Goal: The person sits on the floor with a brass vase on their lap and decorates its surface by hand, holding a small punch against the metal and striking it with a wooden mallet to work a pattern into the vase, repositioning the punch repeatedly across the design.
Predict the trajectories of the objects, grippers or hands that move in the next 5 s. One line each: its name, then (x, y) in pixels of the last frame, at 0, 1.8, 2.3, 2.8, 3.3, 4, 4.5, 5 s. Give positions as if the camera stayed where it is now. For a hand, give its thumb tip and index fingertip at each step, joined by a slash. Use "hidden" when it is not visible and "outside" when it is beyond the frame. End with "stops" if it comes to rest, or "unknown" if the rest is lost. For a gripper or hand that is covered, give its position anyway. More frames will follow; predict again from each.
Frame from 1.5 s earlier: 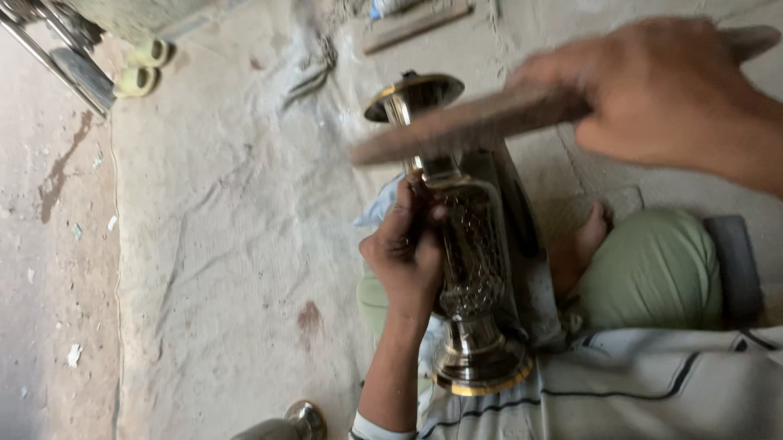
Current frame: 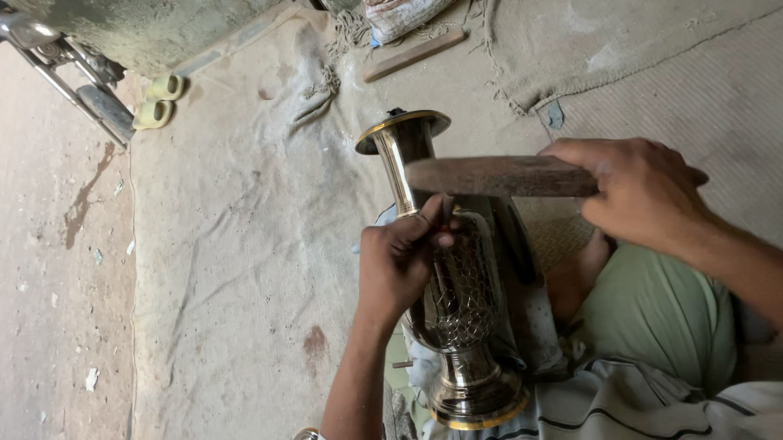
long wooden mallet stick: (551, 176) (682, 256) (683, 220) (551, 243) (565, 155) (512, 155) (577, 160) (516, 154)
small metal punch: (445, 213) hidden (392, 239) (450, 220) (446, 219) (408, 236) (403, 242) (426, 228)
right hand: (557, 192)/(548, 162) (649, 251)/(668, 233) (654, 237)/(646, 226) (568, 270)/(574, 231) (560, 213)/(563, 185) (538, 163)/(503, 133) (610, 175)/(555, 134) (567, 187)/(529, 153)

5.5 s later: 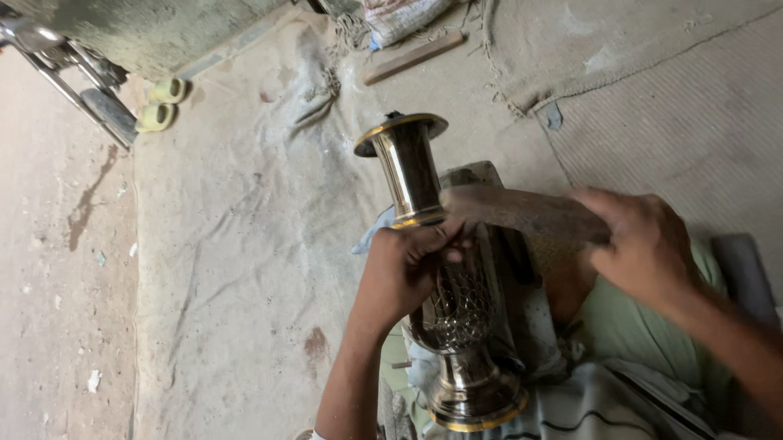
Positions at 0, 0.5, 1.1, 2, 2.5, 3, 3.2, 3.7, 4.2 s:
long wooden mallet stick: (551, 216) (580, 244) (527, 165) (540, 114) (621, 206) (557, 296) (554, 301) stops
small metal punch: (462, 232) (478, 254) (419, 235) (378, 283) (539, 357) (532, 342) stops
left hand: (450, 250)/(468, 216) (439, 271)/(489, 243) (425, 244)/(435, 231) (403, 278)/(373, 264) (525, 357)/(535, 346) (529, 333)/(528, 325) (529, 330)/(527, 321) (532, 337)/(533, 324) (535, 335)/(531, 326)
right hand: (577, 227)/(580, 205) (575, 272)/(586, 256) (562, 175)/(539, 154) (554, 123)/(515, 98) (583, 233)/(592, 208) (542, 308)/(564, 266) (538, 314)/(539, 280) (539, 317)/(537, 280) (540, 321)/(535, 266)

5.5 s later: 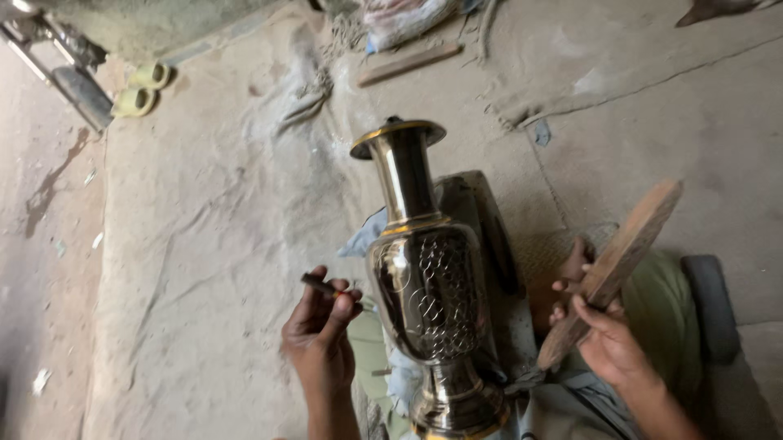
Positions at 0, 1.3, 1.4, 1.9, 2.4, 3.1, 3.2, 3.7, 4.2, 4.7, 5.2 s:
long wooden mallet stick: (609, 274) (534, 193) (526, 157) (540, 236) (589, 218) (537, 182) (494, 164) (553, 190) (545, 199) (581, 172) (553, 261)
small metal punch: (325, 287) (420, 248) (426, 238) (459, 244) (469, 258) (411, 266) (410, 263) (395, 278) (428, 249) (465, 255) (477, 276)
left hand: (342, 300)/(323, 270) (420, 264)/(421, 221) (423, 259)/(428, 221) (443, 269)/(463, 226) (441, 279)/(474, 245) (415, 275)/(414, 235) (417, 283)/(408, 241) (412, 287)/(390, 256) (422, 278)/(427, 232) (435, 291)/(464, 240) (441, 298)/(482, 259)
right hand: (582, 299)/(585, 265) (583, 212)/(531, 184) (537, 211)/(535, 190) (572, 262)/(561, 223) (556, 265)/(565, 252) (551, 192)/(506, 168) (532, 193)/(505, 158) (572, 203)/(530, 180) (568, 228)/(538, 188) (569, 243)/(562, 207) (575, 277)/(577, 245)

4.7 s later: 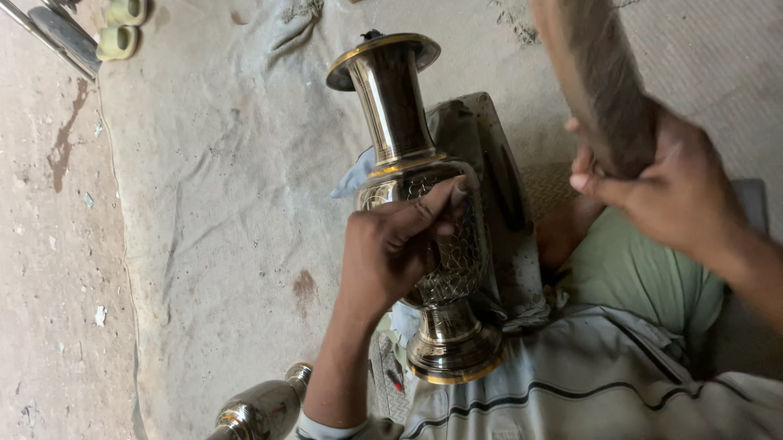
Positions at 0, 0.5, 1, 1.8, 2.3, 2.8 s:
long wooden mallet stick: (602, 86) (562, 196) (512, 70) (543, 120) (592, 195) (576, 184)
small metal punch: (456, 196) (469, 219) (396, 220) (425, 205) (484, 217) (468, 217)
left hand: (425, 236)/(453, 178) (431, 244)/(473, 200) (413, 237)/(393, 202) (416, 240)/(422, 186) (437, 254)/(482, 205) (433, 251)/(469, 199)
right hand: (580, 176)/(575, 132) (587, 214)/(592, 176) (549, 131)/(502, 74) (569, 162)/(544, 110) (574, 240)/(588, 218) (583, 216)/(586, 190)

